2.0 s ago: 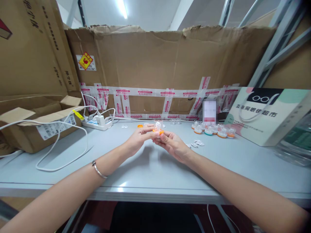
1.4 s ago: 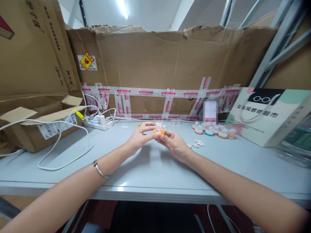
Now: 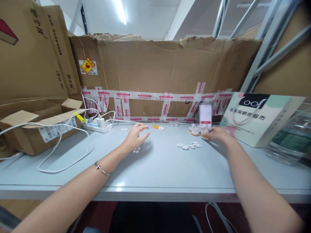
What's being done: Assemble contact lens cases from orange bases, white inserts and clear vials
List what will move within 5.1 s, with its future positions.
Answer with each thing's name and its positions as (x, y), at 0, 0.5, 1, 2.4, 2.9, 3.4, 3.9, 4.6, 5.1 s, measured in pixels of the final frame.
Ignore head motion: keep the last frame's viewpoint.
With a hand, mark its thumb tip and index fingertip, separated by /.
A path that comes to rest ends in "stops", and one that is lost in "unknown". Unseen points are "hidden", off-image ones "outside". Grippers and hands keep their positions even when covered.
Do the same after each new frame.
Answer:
white round insert disc: (161, 128) (161, 128) (161, 128) (161, 128) (161, 128) (161, 131) (156, 146) (157, 149) (155, 149)
left hand: (149, 133)/(150, 128) (134, 130)/(135, 128) (123, 128)/(123, 126) (157, 148)/(161, 145) (154, 144)/(157, 143) (150, 138)/(152, 139) (150, 140)/(153, 141) (136, 130)/(138, 132) (116, 139)/(120, 139)
right hand: (204, 134)/(210, 133) (202, 134)/(208, 128) (195, 125)/(199, 125) (176, 133)/(176, 134) (163, 128)/(163, 126) (163, 132)/(162, 133) (162, 146)/(160, 149) (161, 149)/(159, 152) (161, 150)/(159, 152)

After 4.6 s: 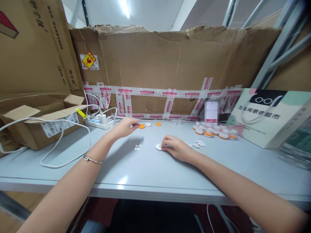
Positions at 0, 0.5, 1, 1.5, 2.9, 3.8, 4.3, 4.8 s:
small white gear: hidden (124, 135) (125, 135) (125, 136) (156, 144) (156, 146) hidden hidden
left hand: (138, 127)/(140, 129) (118, 135)/(121, 136) (120, 136)/(123, 136) (121, 136)/(123, 137) (158, 145)/(159, 146) (156, 147)/(160, 149) (156, 148)/(160, 150) (154, 149)/(159, 151)
right hand: (163, 147)/(162, 150) (163, 149)/(161, 150) (163, 149)/(161, 150) (162, 148)/(160, 150) (159, 147)/(159, 141) (159, 148)/(156, 147) (159, 149)/(155, 148) (159, 149)/(157, 152)

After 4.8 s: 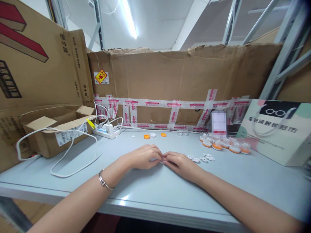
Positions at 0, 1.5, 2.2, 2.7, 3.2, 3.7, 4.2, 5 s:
tiny white gear: hidden (143, 158) (154, 156) (160, 159) (160, 159) (161, 160) hidden hidden
left hand: (160, 162)/(164, 164) (143, 161)/(146, 159) (154, 156)/(154, 155) (162, 159)/(162, 159) (161, 159)/(161, 159) (161, 157)/(160, 158) (144, 166)/(143, 161) (148, 163)/(148, 161)
right hand: (165, 163)/(162, 165) (165, 165)/(164, 156) (165, 165)/(162, 157) stops

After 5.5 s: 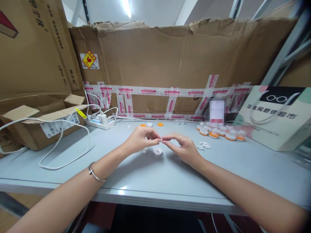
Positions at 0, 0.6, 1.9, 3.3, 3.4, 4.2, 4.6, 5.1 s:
orange round base: (143, 126) (143, 126) (143, 126) (146, 126) (147, 125) (157, 143) (158, 145) (159, 148)
tiny white gear: (161, 140) (162, 151) (159, 152) hidden hidden hidden hidden hidden
left hand: (160, 141)/(159, 141) (158, 155)/(158, 145) (159, 157)/(159, 150) (149, 126)/(148, 123) (152, 125)/(149, 127) (157, 143)/(159, 141) (159, 147)/(162, 146) (159, 153)/(164, 149)
right hand: (164, 143)/(162, 140) (165, 150)/(162, 152) (164, 154)/(159, 156) (162, 157)/(162, 146) (162, 156)/(162, 145) (159, 155)/(160, 149) (158, 155)/(161, 151) (158, 155)/(162, 151)

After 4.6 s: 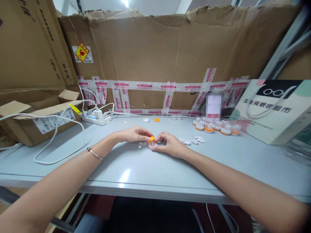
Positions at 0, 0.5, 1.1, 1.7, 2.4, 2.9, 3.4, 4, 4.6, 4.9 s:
white round insert disc: (153, 145) (153, 147) (153, 147) (153, 148) (151, 148) (152, 147) (155, 141) (158, 133) (159, 132) (159, 135)
orange round base: (152, 139) (153, 142) (152, 144) (152, 144) (151, 144) (151, 144) (155, 138) (157, 131) (156, 129) (156, 133)
left hand: (152, 141)/(155, 140) (152, 147)/(157, 143) (152, 148)/(157, 144) (152, 150)/(156, 144) (150, 148)/(156, 146) (151, 148)/(155, 147) (152, 143)/(156, 141) (156, 137)/(159, 130) (158, 134)/(161, 123) (157, 136)/(160, 130)
right hand: (152, 149)/(155, 145) (151, 149)/(156, 145) (153, 150)/(153, 143) (154, 150)/(153, 144) (154, 149)/(153, 145) (155, 148)/(153, 144) (155, 144)/(155, 139) (161, 132)/(158, 131) (161, 131)/(160, 128) (161, 132)/(159, 131)

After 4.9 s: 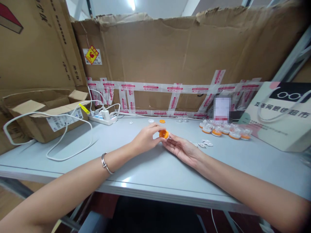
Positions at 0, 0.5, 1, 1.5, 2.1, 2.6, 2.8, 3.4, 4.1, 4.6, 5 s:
white round insert disc: (167, 137) hidden hidden hidden hidden hidden hidden hidden (161, 151) stops
orange round base: (164, 135) (164, 135) (164, 135) (163, 137) (164, 136) (163, 136) (163, 137) (163, 136) (159, 147) stops
left hand: (165, 138)/(168, 132) (166, 139)/(167, 133) (168, 140)/(165, 134) (166, 142)/(163, 136) (164, 141)/(166, 135) (164, 141)/(162, 137) (161, 140)/(163, 138) (164, 141)/(166, 137) (160, 153)/(161, 148) (159, 156)/(162, 146) (157, 146)/(161, 143)
right hand: (169, 134)/(167, 133) (168, 133)/(166, 133) (168, 134)/(166, 133) (168, 136)/(164, 135) (168, 135)/(164, 135) (167, 136)/(164, 135) (167, 137)/(164, 135) (168, 135)/(164, 134) (174, 134)/(173, 136) (209, 142)/(207, 139) (206, 143)/(207, 142)

